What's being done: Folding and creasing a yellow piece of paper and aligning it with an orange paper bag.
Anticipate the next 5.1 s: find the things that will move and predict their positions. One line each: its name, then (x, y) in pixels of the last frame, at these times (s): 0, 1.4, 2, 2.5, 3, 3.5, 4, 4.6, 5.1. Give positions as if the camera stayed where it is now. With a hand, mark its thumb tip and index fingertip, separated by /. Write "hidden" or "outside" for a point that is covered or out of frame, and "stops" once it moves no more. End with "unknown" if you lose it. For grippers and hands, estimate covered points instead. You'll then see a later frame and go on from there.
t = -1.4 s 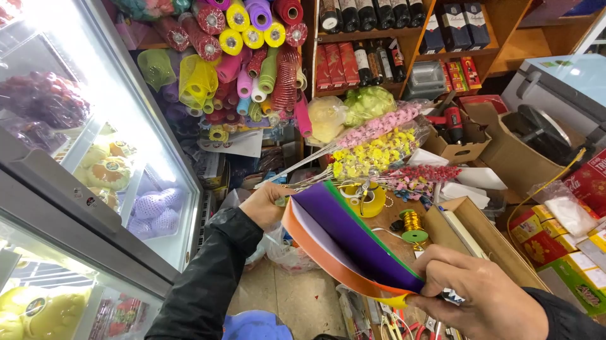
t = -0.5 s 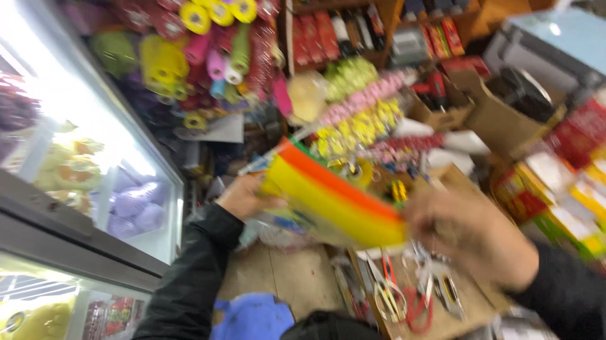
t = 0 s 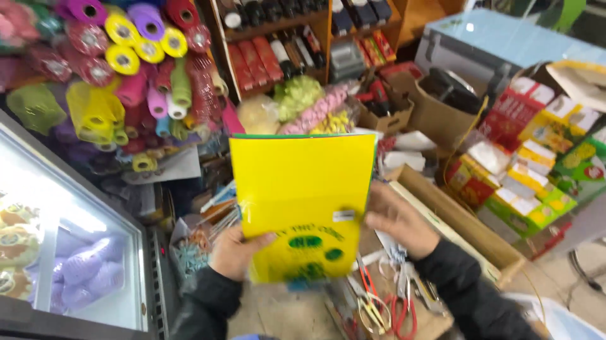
yellow paper sheet with white back: (303, 184) (283, 317) hidden hidden (371, 289) (397, 257) (445, 220) (528, 205) (462, 214)
orange craft paper pack in plastic sleeve: (303, 222) (281, 332) hidden hidden (361, 308) (385, 270) (360, 256) (350, 206) (346, 183)
left hand: (271, 238)/(273, 225) (263, 329)/(269, 317) unknown
right hand: (368, 219)/(355, 184) (303, 323)/(307, 270) unknown

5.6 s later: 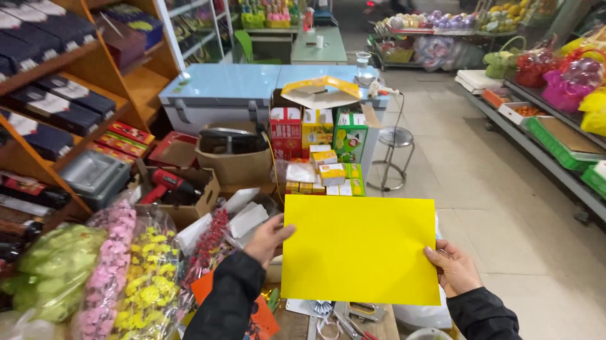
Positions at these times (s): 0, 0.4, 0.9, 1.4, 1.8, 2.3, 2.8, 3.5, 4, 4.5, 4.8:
yellow paper sheet with white back: (360, 249) (365, 250) (355, 248) (350, 251) (351, 251) (351, 252) (349, 254) (350, 255) (352, 253) (353, 227) (353, 227)
left hand: (291, 229)/(292, 217) (305, 230)/(304, 220) (293, 234)/(292, 224) (287, 237)/(286, 227) (288, 237)/(287, 227) (288, 239)/(287, 229) (294, 241)/(286, 234) (294, 242)/(287, 234) (295, 239)/(288, 233) (347, 250)/(349, 252) (337, 246)/(347, 256)
right hand: (427, 248)/(428, 241) (429, 243)/(429, 239) (417, 238)/(417, 234) (413, 240)/(412, 234) (414, 239)/(413, 234) (414, 242)/(413, 236) (410, 243)/(411, 238) (414, 240)/(413, 237) (414, 240)/(414, 237) (357, 261)/(356, 247) (354, 264)/(351, 252)

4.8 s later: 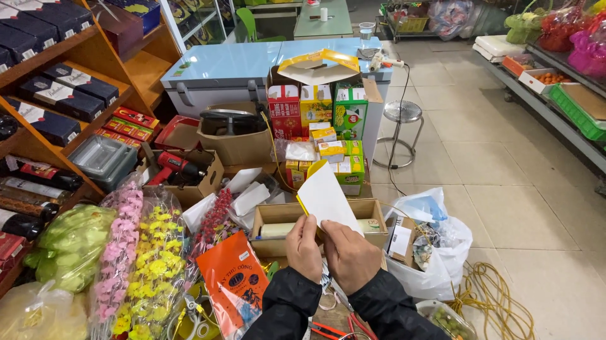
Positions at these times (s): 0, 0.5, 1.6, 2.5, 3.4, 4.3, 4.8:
yellow paper sheet with white back: (327, 198) (324, 197) (347, 233) (343, 233) (341, 235) (336, 230) (343, 227)
left hand: (311, 217)/(322, 227) (315, 214)/(320, 225) (268, 231)/(265, 221) (263, 231)/(263, 218) (260, 232)/(260, 219) (257, 235)/(256, 219) (274, 242)/(265, 213)
right hand: (325, 233)/(323, 222) (322, 233)/(319, 219) (427, 210)/(425, 201) (419, 219)/(421, 210) (418, 219)/(420, 211) (418, 225)/(417, 208) (416, 222)/(412, 206)

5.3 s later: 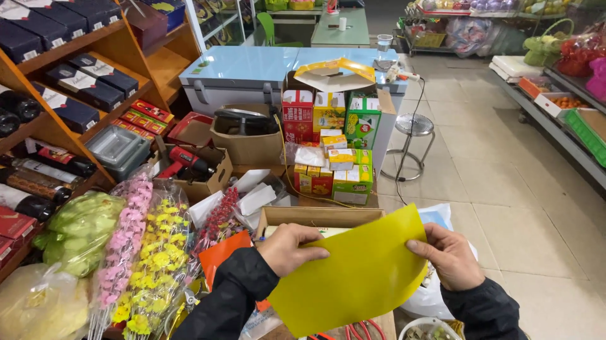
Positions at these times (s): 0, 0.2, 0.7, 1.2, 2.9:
yellow paper sheet with white back: (350, 274) (346, 254) (330, 235) (312, 223) hidden
red-handled scissors: (362, 331) (362, 331) (362, 331) (362, 331) (306, 314)
gold-handled scissors: outside outside outside outside (315, 339)
orange-red utility knife: (320, 336) (320, 336) (320, 336) (320, 336) (307, 303)
left hand: (327, 252)/(321, 252) (312, 236)/(318, 232) (291, 225)/(297, 218) (275, 221)/(278, 209) unknown
right hand: (411, 241)/(407, 229) (429, 228)/(436, 209) (408, 239)/(411, 223) (411, 254)/(408, 242) (321, 325)/(325, 307)

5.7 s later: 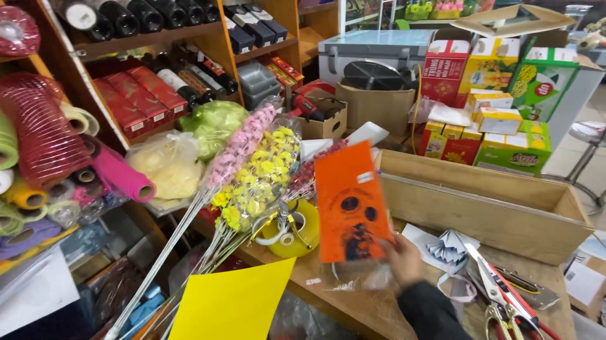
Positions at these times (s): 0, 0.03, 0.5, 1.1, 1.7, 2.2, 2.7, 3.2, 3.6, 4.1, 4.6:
yellow paper sheet with white back: hidden hidden hidden (242, 320) (281, 307) (401, 240) (377, 285) (378, 283) (373, 281) stops
orange craft paper pack in plastic sleeve: (350, 210) (360, 208) (493, 231) (425, 271) (385, 289) stops
right hand: (383, 244)/(384, 234) (394, 249)/(392, 240) (501, 265)/(518, 247) (492, 278)/(537, 283) (462, 289)/(463, 291) (441, 272)/(460, 248) (428, 325)/(421, 314) (415, 319)/(416, 316) (414, 311)/(416, 310) (411, 301)/(410, 299) (415, 296)/(418, 294)

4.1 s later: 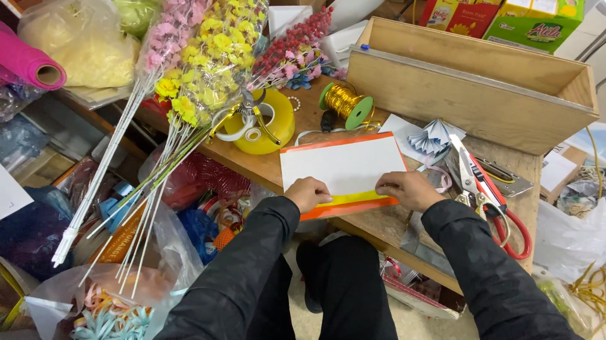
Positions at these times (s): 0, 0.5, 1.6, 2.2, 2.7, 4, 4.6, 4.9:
yellow paper sheet with white back: (343, 171) (342, 168) (344, 174) (341, 169) (340, 168) (359, 197) (352, 205) (356, 207)
left hand: (332, 195)/(330, 196) (329, 191)/(328, 193) (321, 207)/(330, 209) (326, 199)/(326, 200) (324, 198)/(323, 199) (331, 163)/(336, 143) (327, 171)/(331, 164) (347, 166)/(352, 160)
right hand: (377, 189)/(377, 187) (382, 185)/(385, 183) (386, 202)/(383, 199) (378, 189)/(379, 190) (378, 186)/(381, 191) (364, 161)/(357, 149) (382, 163)/(378, 153) (383, 161)/(378, 154)

